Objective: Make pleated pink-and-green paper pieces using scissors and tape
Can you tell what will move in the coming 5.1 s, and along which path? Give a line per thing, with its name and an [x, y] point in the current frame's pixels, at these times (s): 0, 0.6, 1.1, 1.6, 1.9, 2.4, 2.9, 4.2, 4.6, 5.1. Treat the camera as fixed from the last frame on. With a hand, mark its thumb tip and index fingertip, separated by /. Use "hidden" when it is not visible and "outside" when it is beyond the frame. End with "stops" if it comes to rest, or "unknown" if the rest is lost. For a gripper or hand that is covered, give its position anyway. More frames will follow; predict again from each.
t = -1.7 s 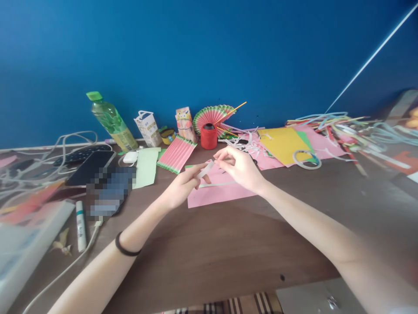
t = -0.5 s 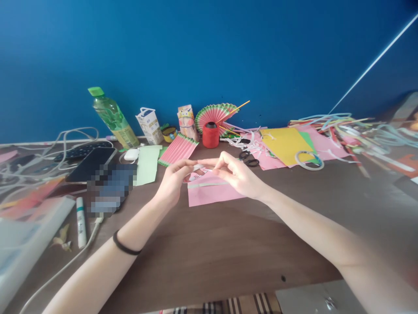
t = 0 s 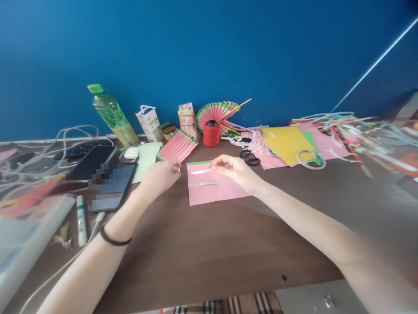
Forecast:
thin white tape roll: [175, 168] [165, 176] stops
short white tape piece: [201, 172] [204, 174] [204, 174] [205, 174] [206, 180] [216, 175] [216, 173] [216, 172] [214, 174] [214, 177]
left hand: [175, 174]/[180, 168] [192, 183]/[191, 184] [188, 184]/[193, 183] [187, 185]/[191, 186] [199, 183]/[201, 185] [211, 183]/[210, 187] [213, 183]/[214, 185] [214, 186]/[214, 185] [215, 187]/[216, 185] [215, 188]/[216, 188]
right hand: [212, 168]/[214, 169] [213, 169]/[216, 170] [213, 169]/[217, 170] [213, 169]/[217, 170] [213, 177]/[221, 172] [212, 184]/[220, 173] [211, 183]/[219, 171] [212, 178]/[218, 170] stops

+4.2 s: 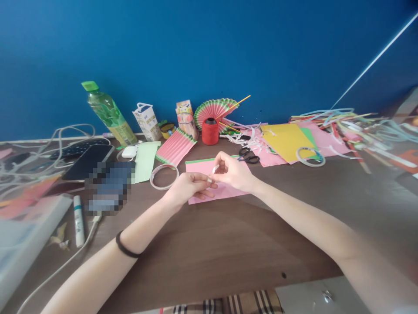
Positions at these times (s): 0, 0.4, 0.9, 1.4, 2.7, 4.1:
narrow pale green paper strip: [210, 181] [211, 179] [211, 180] [213, 182] [202, 173] [206, 176]
left hand: [212, 185]/[213, 183] [213, 186]/[214, 184] [213, 186]/[215, 186] [208, 176]/[207, 184] [200, 173]/[201, 169] [207, 177]/[205, 177]
right hand: [210, 177]/[217, 169] [211, 171]/[215, 167] [211, 174]/[215, 166] [209, 172]/[210, 159] [216, 163]/[209, 163] [209, 175]/[210, 175]

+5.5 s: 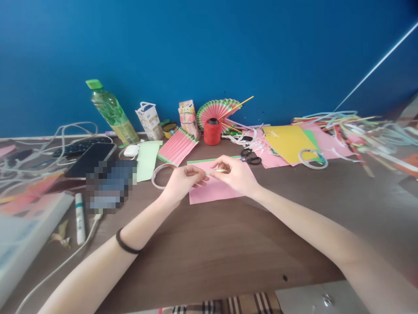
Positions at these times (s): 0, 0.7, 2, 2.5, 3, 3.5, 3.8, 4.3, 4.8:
thin white tape roll: [164, 176] [164, 176] [164, 176] [164, 176] [164, 176] [164, 176] [164, 176] [173, 172] [182, 168]
left hand: [207, 175]/[205, 177] [205, 174]/[203, 176] [206, 179]/[205, 180] [204, 181]/[206, 182] [197, 172]/[195, 173] [192, 170]/[194, 171] [192, 179]/[192, 178] [180, 168]/[177, 172] [185, 174]/[183, 173]
right hand: [211, 174]/[212, 170] [215, 169]/[210, 168] [215, 175]/[215, 183] [213, 179]/[213, 184] [225, 169]/[223, 169] [227, 165]/[226, 166] [229, 172]/[228, 173] [228, 176]/[229, 176] [223, 164]/[224, 167]

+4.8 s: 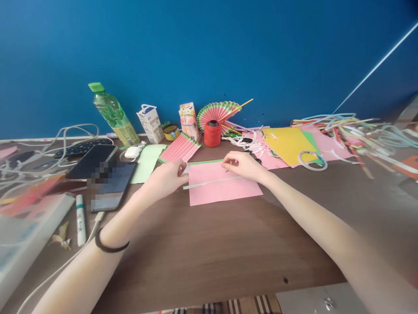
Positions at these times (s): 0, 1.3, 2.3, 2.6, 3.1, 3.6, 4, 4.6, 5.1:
thin white tape roll: [183, 169] [200, 165] [204, 175] [204, 175] [199, 172] [194, 167] [192, 168] [195, 171] [196, 172]
black-handled scissors: [251, 157] [251, 157] [251, 157] [251, 157] [251, 157] [243, 161] [247, 152] [236, 173] [236, 173]
left hand: [186, 176]/[184, 174] [207, 171]/[207, 161] [206, 178]/[206, 176] [206, 178]/[203, 176] [203, 174]/[200, 175] [195, 170]/[193, 169] [196, 171]/[193, 169] [197, 174]/[198, 172] [199, 175]/[199, 172]
right hand: [223, 165]/[224, 169] [215, 174]/[203, 164] [210, 175]/[211, 173] [211, 174]/[214, 176] [231, 160]/[228, 155] [255, 160]/[240, 157] [244, 159]/[235, 154] [242, 182]/[228, 178] [240, 182]/[227, 177]

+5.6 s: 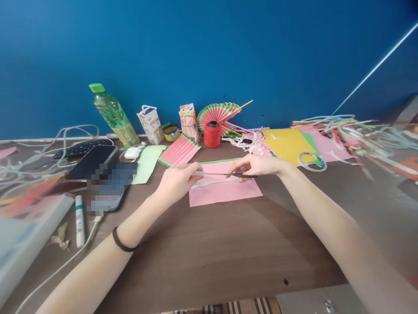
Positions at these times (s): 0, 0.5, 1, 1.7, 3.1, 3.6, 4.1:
thin white tape roll: [196, 173] [196, 173] [197, 174] [194, 171] [203, 171] [205, 174] [205, 176]
black-handled scissors: [234, 174] [235, 175] [235, 175] [249, 158] [256, 159] stops
left hand: [199, 175]/[199, 173] [199, 176]/[200, 173] [199, 178]/[199, 173] [198, 174]/[197, 171] [210, 176]/[204, 175] [209, 177]/[205, 178] [207, 174]/[203, 179]
right hand: [238, 182]/[227, 178] [238, 182]/[225, 177] [238, 181]/[226, 177] [241, 162]/[243, 164] [213, 175]/[208, 171] [211, 177]/[213, 178] [211, 182]/[212, 186]

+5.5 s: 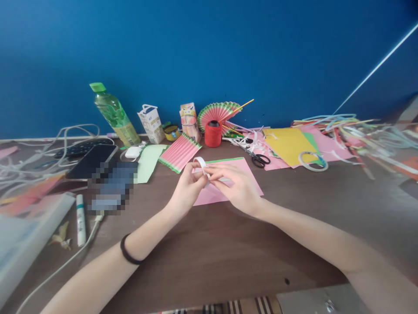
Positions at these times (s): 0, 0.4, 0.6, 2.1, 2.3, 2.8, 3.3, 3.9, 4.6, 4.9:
thin white tape roll: [201, 168] [200, 168] [200, 168] [200, 168] [200, 169] [206, 169] [204, 172] [203, 173] [183, 168] [177, 179]
left hand: [210, 176]/[204, 168] [208, 174]/[202, 166] [208, 172]/[202, 165] [208, 174]/[207, 160] [208, 175]/[208, 159] [209, 177]/[216, 168] [207, 174]/[218, 165] [206, 174]/[215, 168] [183, 174]/[185, 171] [183, 181]/[179, 179]
right hand: [213, 180]/[210, 186] [212, 183]/[211, 187] [211, 183]/[211, 187] [210, 183]/[216, 186] [213, 178]/[215, 181] [219, 172]/[221, 175] [219, 170]/[224, 172] [219, 170]/[223, 172] [225, 158]/[227, 158] [222, 164]/[228, 163]

